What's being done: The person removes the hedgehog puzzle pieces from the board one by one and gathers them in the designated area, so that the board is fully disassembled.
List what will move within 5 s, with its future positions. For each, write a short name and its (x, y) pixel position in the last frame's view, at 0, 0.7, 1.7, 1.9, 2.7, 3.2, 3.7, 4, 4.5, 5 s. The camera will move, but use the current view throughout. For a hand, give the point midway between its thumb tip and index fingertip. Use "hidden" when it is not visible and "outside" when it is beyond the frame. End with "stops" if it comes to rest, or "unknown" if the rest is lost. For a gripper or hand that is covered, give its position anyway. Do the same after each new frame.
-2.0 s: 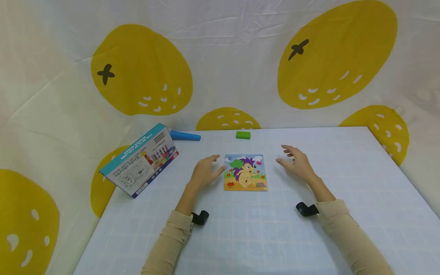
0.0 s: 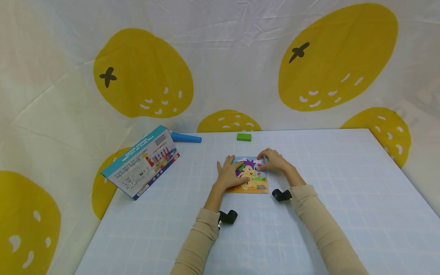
purple spikes and pink butterfly puzzle piece: (257, 163) (259, 163) (257, 162) (256, 162) (300, 158) (313, 158) stops
left hand: (247, 171) (256, 168) stops
right hand: (258, 165) (258, 165) (258, 161) (258, 157) (303, 153) (316, 152) (314, 151) (314, 152) (293, 151) (255, 158)

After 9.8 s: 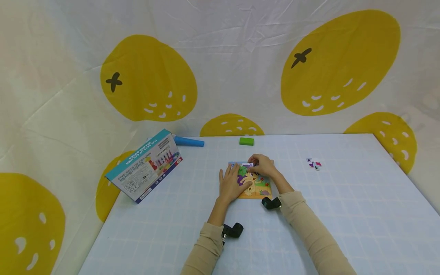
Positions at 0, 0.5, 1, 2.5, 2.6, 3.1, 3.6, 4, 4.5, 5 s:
purple and green puzzle piece: (247, 167) (246, 167) (246, 167) (296, 161) (295, 162) (297, 163) stops
right hand: (248, 167) (249, 167) (249, 169) (300, 157) (299, 158) (297, 162) (300, 163) (302, 162) (302, 162) (294, 157)

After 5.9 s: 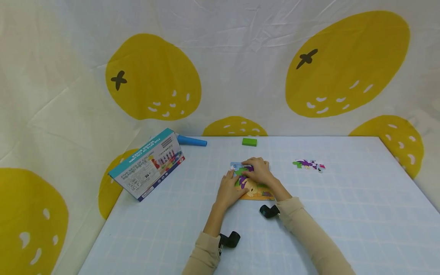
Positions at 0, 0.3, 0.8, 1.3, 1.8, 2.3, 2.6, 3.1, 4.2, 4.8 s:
blue sky and green leaf puzzle piece: (238, 168) (237, 168) (237, 168) (238, 168) (238, 168) (238, 167) (237, 167) (237, 168) (238, 167) (276, 156)
right hand: (241, 169) (237, 171) (237, 172) (238, 170) (239, 169) (238, 169) (238, 169) (239, 171) (241, 166) (278, 153)

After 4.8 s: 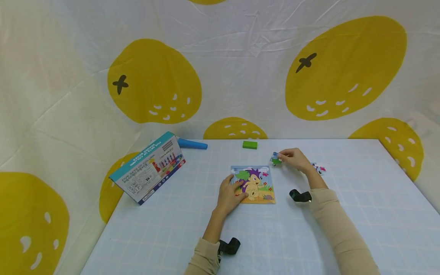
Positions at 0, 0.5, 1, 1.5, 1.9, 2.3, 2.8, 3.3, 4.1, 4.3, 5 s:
blue sky and green leaf puzzle piece: (276, 159) (288, 161) (286, 165) stops
left hand: (245, 189) (245, 189) (245, 189) (245, 189) (246, 189) (253, 191) (258, 200) (260, 195) stops
right hand: (278, 156) (289, 157) (286, 160) (287, 159) (280, 163) (262, 177) (261, 182) (263, 185) stops

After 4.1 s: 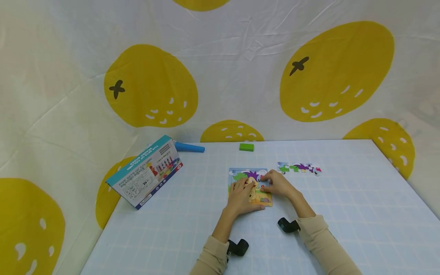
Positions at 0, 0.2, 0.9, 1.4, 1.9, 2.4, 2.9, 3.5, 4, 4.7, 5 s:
hedgehog face and flower puzzle piece: (261, 186) (261, 186) (261, 186) (261, 186) (260, 184) (260, 183) (284, 177) (321, 183) stops
right hand: (261, 186) (260, 187) (263, 187) (264, 187) (264, 186) (263, 185) (289, 177) (328, 181) stops

